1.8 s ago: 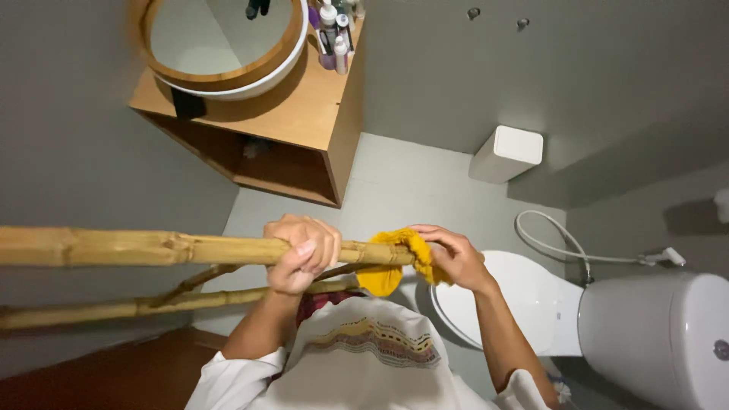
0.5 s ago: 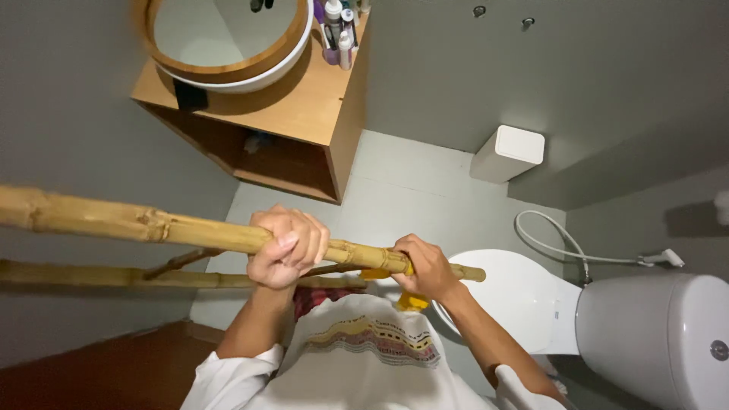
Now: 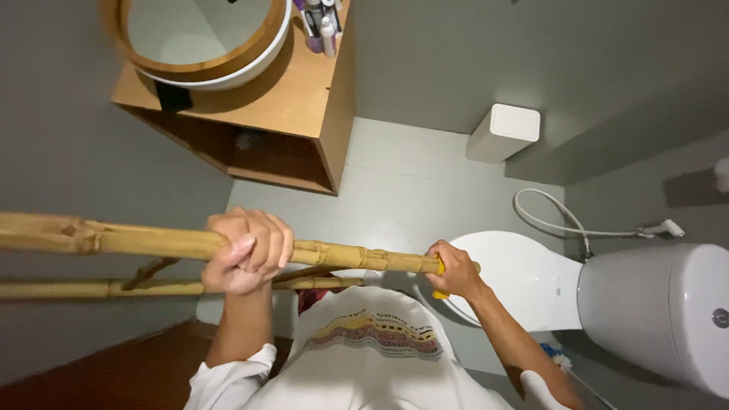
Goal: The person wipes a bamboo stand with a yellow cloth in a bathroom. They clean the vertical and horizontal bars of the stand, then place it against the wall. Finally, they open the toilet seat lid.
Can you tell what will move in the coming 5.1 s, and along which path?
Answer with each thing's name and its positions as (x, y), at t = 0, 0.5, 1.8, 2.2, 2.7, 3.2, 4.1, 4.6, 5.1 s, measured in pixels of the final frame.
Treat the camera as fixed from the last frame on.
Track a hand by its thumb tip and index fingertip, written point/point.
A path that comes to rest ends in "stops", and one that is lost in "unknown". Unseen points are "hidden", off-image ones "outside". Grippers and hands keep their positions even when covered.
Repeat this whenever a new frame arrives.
bamboo ladder stand: (256, 260) (243, 252) (281, 186) (341, 178) (363, 211) (354, 202) (420, 213) (386, 214) (395, 210)
yellow cloth: (440, 279) (453, 292) (423, 301) (456, 280) (461, 234) (422, 262) (375, 217) (367, 212) (201, 189)
left hand: (242, 241)/(232, 260) (216, 226)/(206, 246) (391, 218)/(400, 215) (184, 169)/(177, 169) (234, 173)/(233, 186) (262, 194)/(262, 209) (330, 199)/(322, 198) (385, 223)/(366, 188) (209, 230)/(171, 179)
right hand: (427, 272)/(432, 258) (442, 277)/(448, 266) (387, 258)/(389, 255) (446, 257)/(453, 254) (509, 200)/(493, 208) (436, 215)/(420, 230) (414, 144)/(382, 158) (377, 152)/(352, 167) (380, 146)/(351, 151)

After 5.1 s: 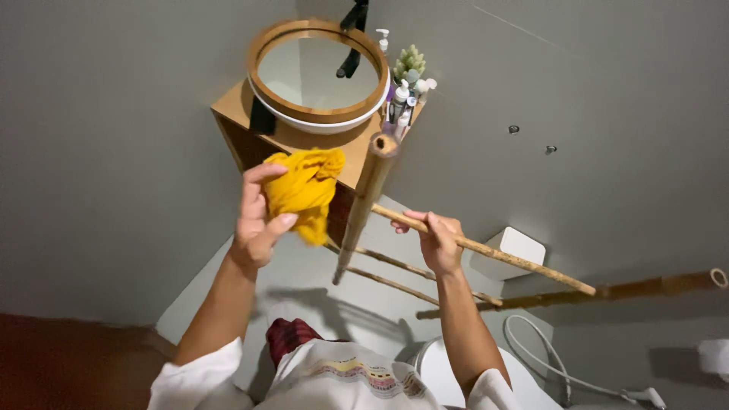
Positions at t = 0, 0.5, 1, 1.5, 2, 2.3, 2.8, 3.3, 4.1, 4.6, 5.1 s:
bamboo ladder stand: (427, 273) (416, 290) (407, 285) (399, 298) (411, 286) (421, 283) (406, 292) (427, 276) (434, 282) (432, 261) (466, 254)
yellow cloth: (304, 190) (352, 196) (350, 195) (330, 229) (344, 191) (352, 240) (357, 223) (362, 250) (356, 295) (355, 289) (371, 255)
left hand: (291, 223)/(289, 174) (353, 189)/(343, 152) (369, 218)/(346, 142) (334, 220)/(355, 201) (358, 198)/(345, 172) (347, 235)/(357, 213) (361, 221)/(353, 198) (374, 258)/(373, 226) (367, 289)/(373, 270) (369, 289)/(385, 267) (383, 251)/(380, 240)
right hand: (434, 217)/(409, 213) (426, 229)/(402, 222) (405, 235)/(382, 231) (390, 249)/(368, 253) (394, 239)/(374, 239) (411, 238)/(391, 241) (412, 242)/(391, 241) (434, 233)/(409, 241) (456, 266)/(417, 253) (416, 260)/(456, 247) (462, 214)/(508, 219)

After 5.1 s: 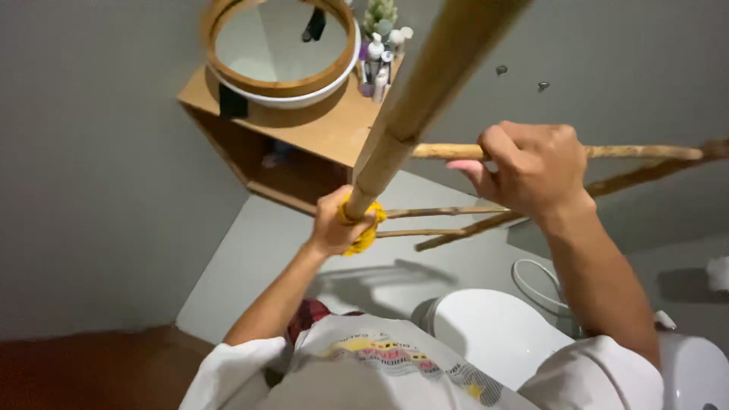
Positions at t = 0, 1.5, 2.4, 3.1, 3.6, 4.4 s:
bamboo ladder stand: (456, 211) (487, 225) (489, 240) (493, 213) (563, 179) (592, 169)
yellow cloth: (362, 225) (365, 238) (383, 239) (370, 228) (364, 242) (363, 238)
left hand: (374, 220)/(369, 209) (383, 234)/(377, 218) (396, 231)/(388, 223) (381, 218)/(374, 203) (374, 244)/(374, 219) (383, 226)/(377, 217)
right hand: (446, 169)/(496, 167) (594, 133)/(643, 143) (568, 158)/(602, 175) (451, 210)/(467, 209) (553, 168)/(571, 176) (578, 156)/(596, 177)

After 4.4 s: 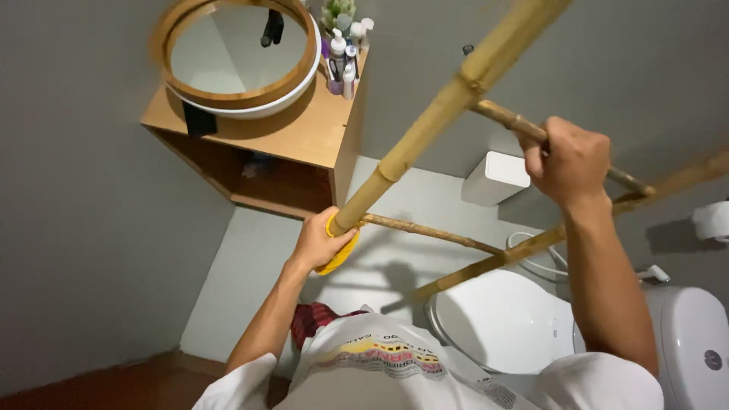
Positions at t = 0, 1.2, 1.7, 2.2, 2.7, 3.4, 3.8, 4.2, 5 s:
bamboo ladder stand: (547, 142) hidden hidden hidden (533, 183) (484, 233) (474, 256) (459, 262) (458, 255)
yellow cloth: (339, 245) (323, 269) (327, 270) (314, 272) (295, 209) (350, 179) (365, 194) (391, 203) (386, 226)
left hand: (357, 230)/(351, 221) (331, 269)/(332, 254) (338, 268)/(331, 259) (324, 272)/(325, 257) (278, 206)/(271, 178) (357, 176)/(360, 158) (376, 207)/(375, 177) (411, 229)/(413, 196) (396, 237)/(389, 224)

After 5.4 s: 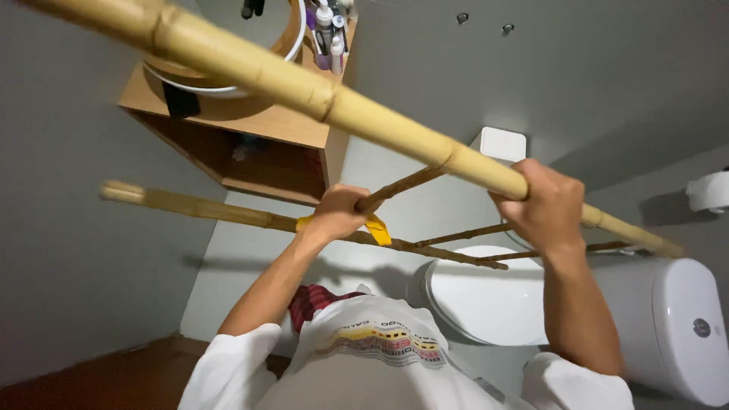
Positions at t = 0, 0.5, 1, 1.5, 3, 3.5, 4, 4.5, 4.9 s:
bamboo ladder stand: (473, 222) (484, 230) (472, 224) (440, 239) (437, 192) (407, 184) (353, 211) (358, 231) (357, 220)
yellow cloth: (367, 229) (333, 236) (336, 217) (377, 207) (332, 221) (317, 186) (303, 184) (328, 196) (346, 195)
left hand: (381, 202)/(362, 209) (345, 264)/(342, 219) (345, 219)/(338, 202) (385, 206)/(376, 184) (317, 208)/(322, 206) (298, 174)/(301, 161) (285, 153)/(297, 142) (328, 172)/(335, 170) (350, 208)/(346, 174)
right hand: (492, 183)/(511, 178) (541, 167)/(557, 166) (520, 170)/(534, 166) (470, 193)/(474, 181) (574, 171)/(573, 194) (551, 198)/(550, 213) (474, 232)/(472, 244) (462, 253)/(462, 266) (457, 257)/(455, 268)

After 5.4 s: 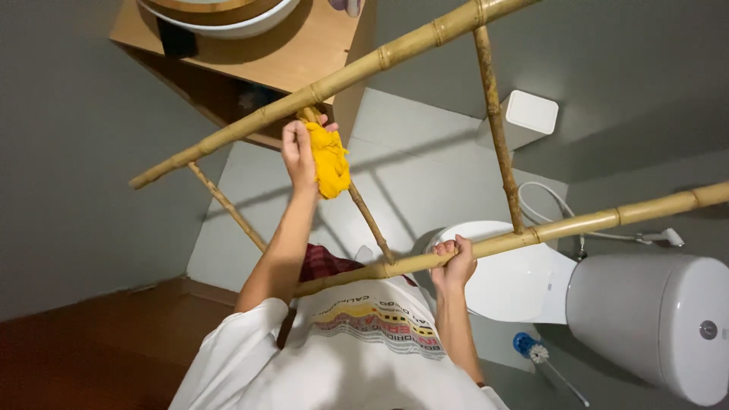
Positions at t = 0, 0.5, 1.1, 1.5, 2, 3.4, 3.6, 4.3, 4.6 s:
bamboo ladder stand: (353, 191) (355, 185) (358, 183) (355, 191) (357, 180) (345, 149) (350, 148) (388, 157) (414, 148)
yellow cloth: (328, 158) (328, 142) (357, 174) (329, 146) (367, 200) (361, 194) (350, 203) (352, 199) (354, 192)
left hand: (306, 129)/(308, 125) (338, 132)/(330, 118) (361, 167)/(363, 153) (336, 132)/(345, 128) (376, 195)/(378, 192) (368, 191)/(373, 187) (359, 192)/(363, 190) (370, 211)/(367, 195) (362, 205)/(365, 174)

